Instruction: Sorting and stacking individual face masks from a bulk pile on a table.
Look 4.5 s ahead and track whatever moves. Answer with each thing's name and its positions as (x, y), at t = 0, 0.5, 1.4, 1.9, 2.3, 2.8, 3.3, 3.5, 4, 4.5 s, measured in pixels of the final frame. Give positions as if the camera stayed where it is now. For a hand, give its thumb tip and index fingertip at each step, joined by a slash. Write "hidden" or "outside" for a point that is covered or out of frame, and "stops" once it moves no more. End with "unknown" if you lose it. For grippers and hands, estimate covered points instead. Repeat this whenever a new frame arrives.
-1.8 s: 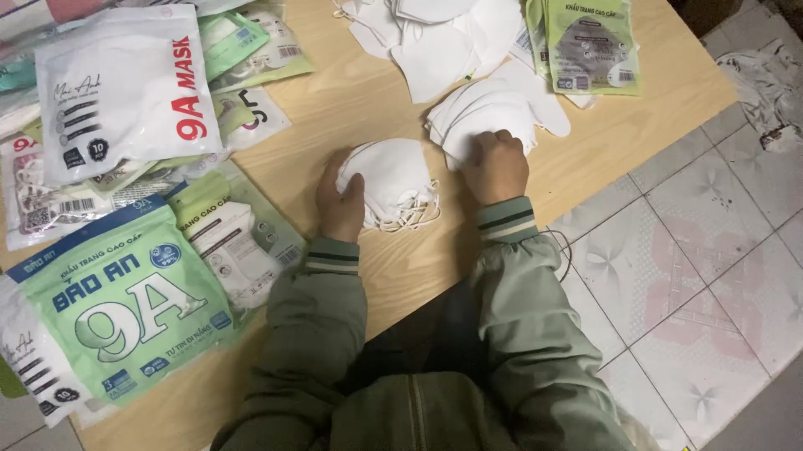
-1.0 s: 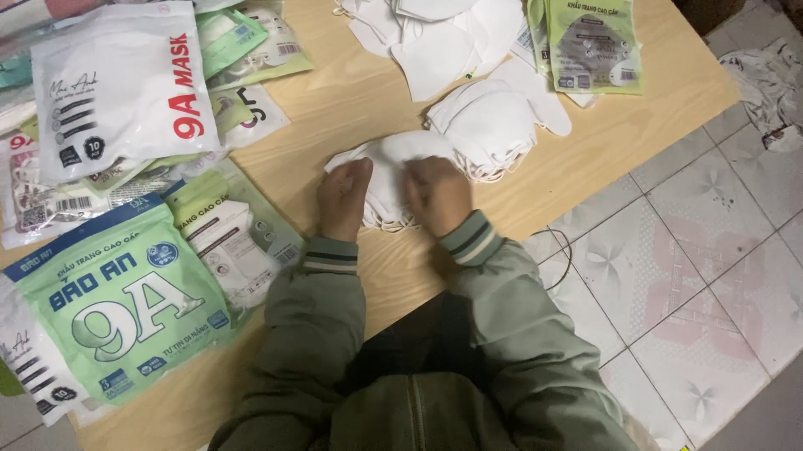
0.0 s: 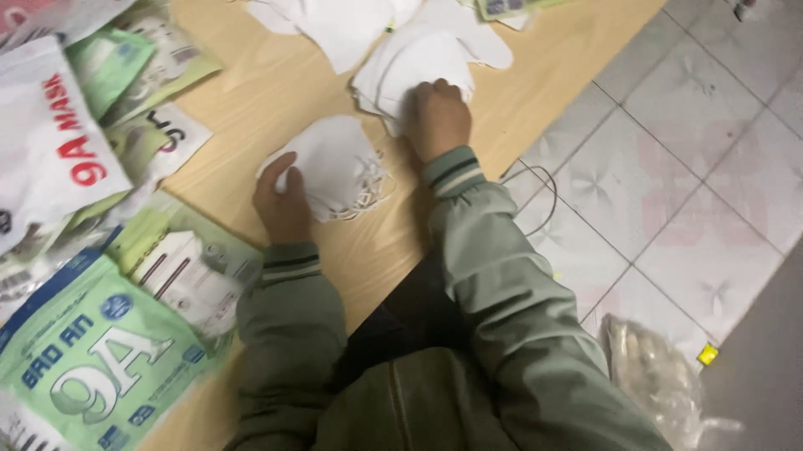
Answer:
white folded face mask: (420, 69) (333, 139) (323, 157) (323, 157) (323, 157) (323, 157) hidden hidden hidden hidden
white folded face mask: hidden (405, 75) (405, 75) (404, 75) (401, 76) (352, 105) (323, 155) (323, 155) hidden hidden
white folded face mask: hidden hidden hidden hidden hidden (412, 68) (412, 68) (409, 66) (332, 126) (321, 152)
left hand: (290, 172)/(293, 157) (286, 153)/(304, 159) (285, 166)/(279, 163) (276, 172)/(277, 158) (287, 181)/(284, 161) (285, 170)/(288, 159) (289, 168)/(290, 162) (290, 170)/(276, 158) (286, 163)/(301, 157) (295, 171)/(232, 153)
right hand: (422, 109)/(423, 104) (327, 168)/(330, 164) (394, 136)/(401, 121) (388, 138)/(397, 118) (375, 138)/(379, 97) (365, 126)/(359, 107) (374, 116)/(376, 106) (420, 117)/(418, 105) (336, 147)/(339, 144) (388, 127)/(399, 116)

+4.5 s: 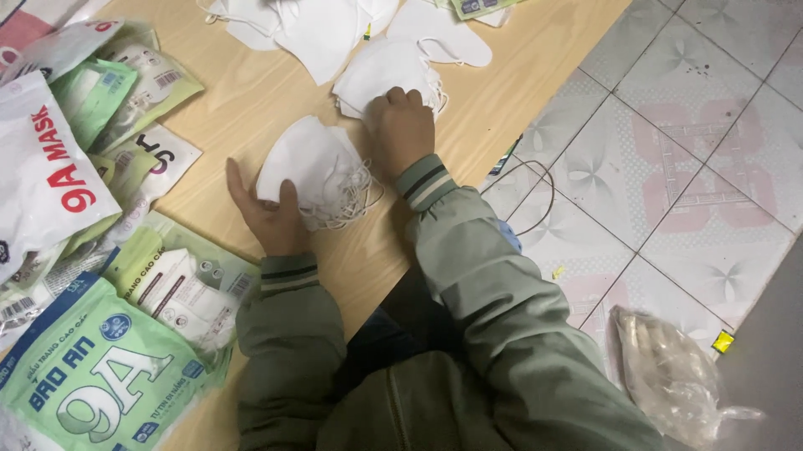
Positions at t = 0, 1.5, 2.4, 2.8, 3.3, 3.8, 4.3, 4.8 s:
white folded face mask: (380, 73) (300, 154) hidden hidden hidden hidden hidden hidden
white folded face mask: hidden hidden (380, 69) (380, 73) (303, 159) (306, 158) (306, 158) hidden
white folded face mask: hidden hidden hidden hidden (383, 79) (386, 66) (369, 75) (316, 152)
left hand: (280, 181)/(218, 168) (278, 187)/(263, 174) (284, 182)/(276, 165) (284, 184)/(275, 167) (272, 177)/(286, 173) (277, 179)/(276, 168) (274, 178)/(269, 171) (273, 180)/(258, 166)
right hand: (370, 129)/(381, 118) (379, 111)/(378, 104) (374, 114)/(371, 102) (383, 109)/(385, 107) (319, 159)/(313, 154) (367, 112)/(359, 91) (361, 102)/(349, 105) (296, 200)/(296, 194)

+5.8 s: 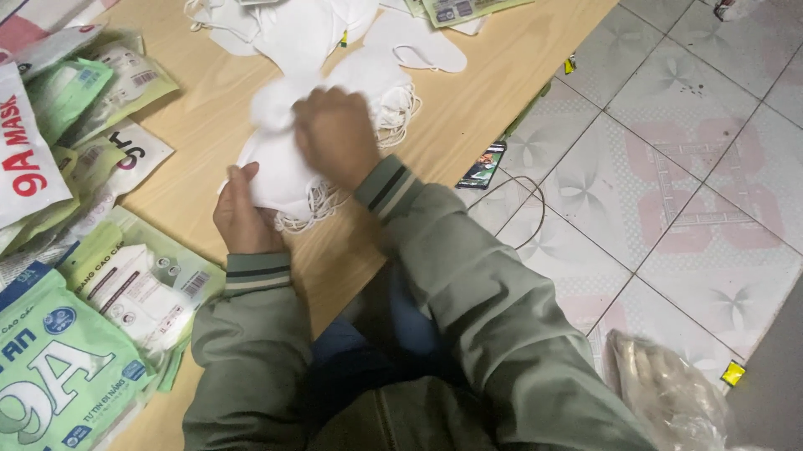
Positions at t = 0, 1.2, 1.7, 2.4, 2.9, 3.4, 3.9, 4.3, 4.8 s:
white folded face mask: (286, 106) (276, 174) hidden hidden hidden hidden hidden hidden hidden
white folded face mask: (374, 75) (281, 116) (290, 156) (290, 156) (290, 156) hidden hidden hidden hidden
white folded face mask: hidden (376, 79) (376, 79) (351, 86) (297, 92) (274, 162) (284, 153) (284, 153) hidden
white folded face mask: hidden hidden hidden hidden (371, 86) (371, 86) (363, 79) (335, 72) (273, 154)
left hand: (231, 168)/(255, 167) (223, 169)/(258, 166) (247, 183)/(246, 200) (251, 175)/(256, 174) (260, 176)/(255, 165) (257, 176)/(259, 177) (242, 178)/(243, 178) (260, 180)/(239, 169) (254, 171)/(253, 165)
right hand: (303, 127)/(306, 126) (292, 136)/(288, 144) (330, 126)/(335, 110) (338, 103)/(343, 109) (306, 99)/(306, 103) (283, 180)/(283, 180) (362, 129)/(357, 115) (347, 102)/(345, 103) (266, 187)/(279, 187)

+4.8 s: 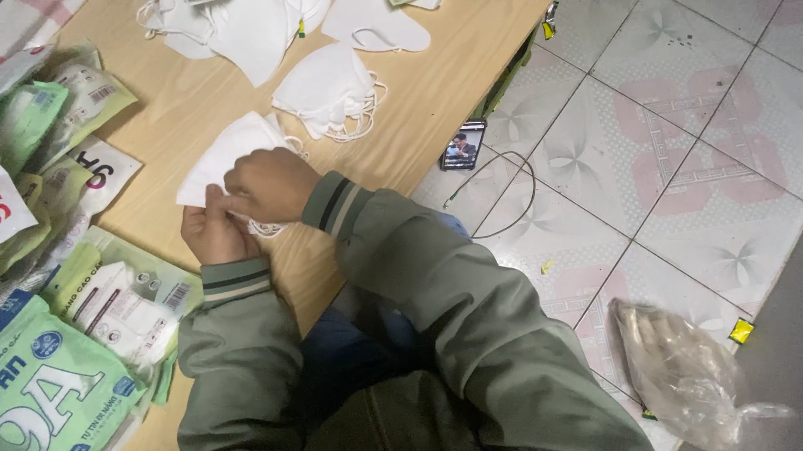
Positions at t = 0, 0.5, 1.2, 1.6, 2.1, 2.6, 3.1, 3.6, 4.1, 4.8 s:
white folded face mask: (226, 163) (246, 163) (246, 163) hidden hidden hidden hidden hidden hidden hidden
white folded face mask: (324, 81) (317, 68) (253, 86) (173, 119) (238, 163) (252, 158) hidden hidden hidden hidden
white folded face mask: hidden hidden hidden (327, 75) (327, 75) (314, 74) (251, 117) (239, 160) (239, 160) hidden
white folded face mask: hidden hidden hidden hidden hidden hidden (332, 71) (314, 66) (295, 55) (246, 157)
left hand: (212, 181)/(211, 176) (222, 186)/(191, 172) (207, 182)/(212, 174) (146, 199)/(212, 173) (209, 183)/(210, 179) (225, 188)/(224, 173) (193, 177)/(228, 172) (217, 181)/(212, 173) (189, 195)/(187, 180) (216, 185)/(199, 176)
right hand: (222, 198)/(239, 195) (332, 111)/(321, 102) (252, 79)/(247, 76) (208, 117)/(197, 107) (258, 138)/(251, 118) (328, 94)/(327, 95) (256, 115)/(250, 110) (334, 105)/(320, 94) (310, 69)/(316, 75) (287, 110)/(285, 100)

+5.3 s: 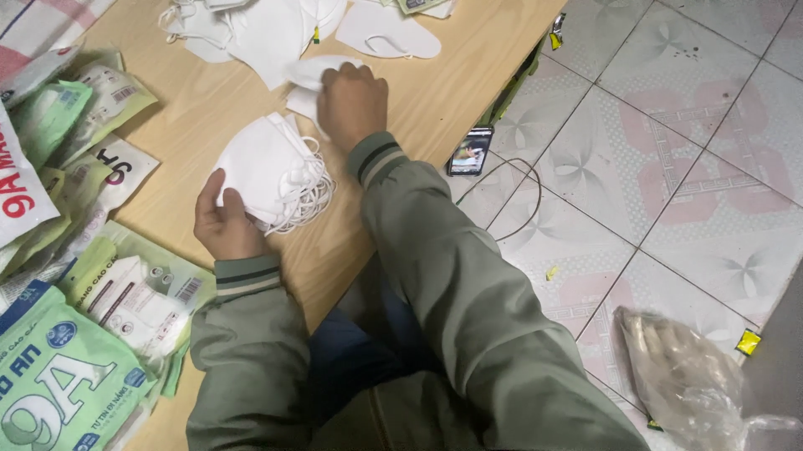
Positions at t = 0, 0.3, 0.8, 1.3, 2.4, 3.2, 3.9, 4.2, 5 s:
white folded face mask: (316, 73) (232, 154) (260, 159) (260, 159) hidden hidden hidden hidden hidden
white folded face mask: hidden (328, 86) (328, 86) (318, 86) (252, 162) hidden hidden hidden hidden
white folded face mask: hidden hidden hidden hidden (323, 85) (239, 134) (250, 164) (250, 164) hidden
thick stack of white masks: (274, 172) (274, 172) (274, 172) (274, 172) (274, 172) (274, 172) (274, 172) (274, 172) (270, 156)
left hand: (230, 191)/(221, 175) (188, 194)/(225, 188) (218, 182)/(229, 182) (237, 187)/(214, 169) (223, 181)/(220, 171) (190, 192)/(226, 179) (220, 184)/(213, 174) (217, 185)/(210, 177) (128, 214)/(132, 208)
right hand: (327, 91)/(326, 86) (244, 177)/(246, 172) (333, 116)/(324, 108) (342, 104)/(340, 103) (338, 118)/(334, 112) (270, 142)/(264, 139) (327, 126)/(328, 112) (327, 123)/(324, 116) (236, 236)/(225, 220)

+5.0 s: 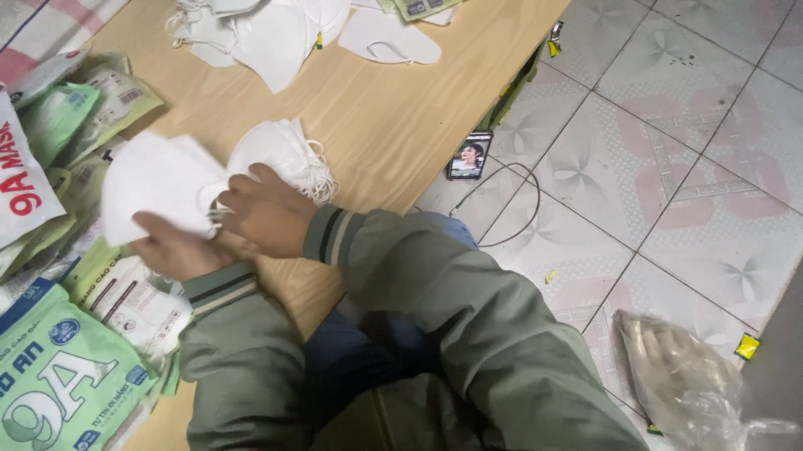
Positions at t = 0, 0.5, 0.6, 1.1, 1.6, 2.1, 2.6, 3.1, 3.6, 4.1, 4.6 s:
small bunch of white masks: (161, 188) (134, 200) (152, 192) (226, 179) (226, 181) (246, 180) stops
thick stack of white masks: (279, 160) (275, 132) (292, 116) (336, 76) stops
white folded face mask: hidden hidden hidden (268, 124) (268, 127) (230, 173) (230, 173) hidden hidden hidden hidden
white folded face mask: hidden hidden hidden hidden (319, 67) (319, 67) (297, 76) (247, 167) (250, 173) hidden hidden
white folded face mask: hidden hidden hidden hidden hidden hidden hidden (308, 65) (284, 81) (249, 167) (245, 174)
left hand: (138, 217)/(141, 212) (120, 236)/(124, 231) (120, 208)/(125, 230) (203, 191)/(148, 174) (204, 193)/(153, 166) (212, 188)/(155, 164) (222, 188)/(171, 177) (234, 196)/(170, 184) (233, 183)/(236, 173) (241, 188)/(242, 185) (225, 186)/(186, 170)
right hand: (242, 239)/(231, 223) (262, 170)/(242, 160) (285, 158)/(252, 138) (289, 113)/(278, 99) (283, 153)/(283, 139) (293, 115)/(292, 99) (303, 111)/(308, 103) (278, 134)/(277, 128) (300, 119)/(299, 106) (277, 137)/(272, 131) (335, 102)/(335, 95)

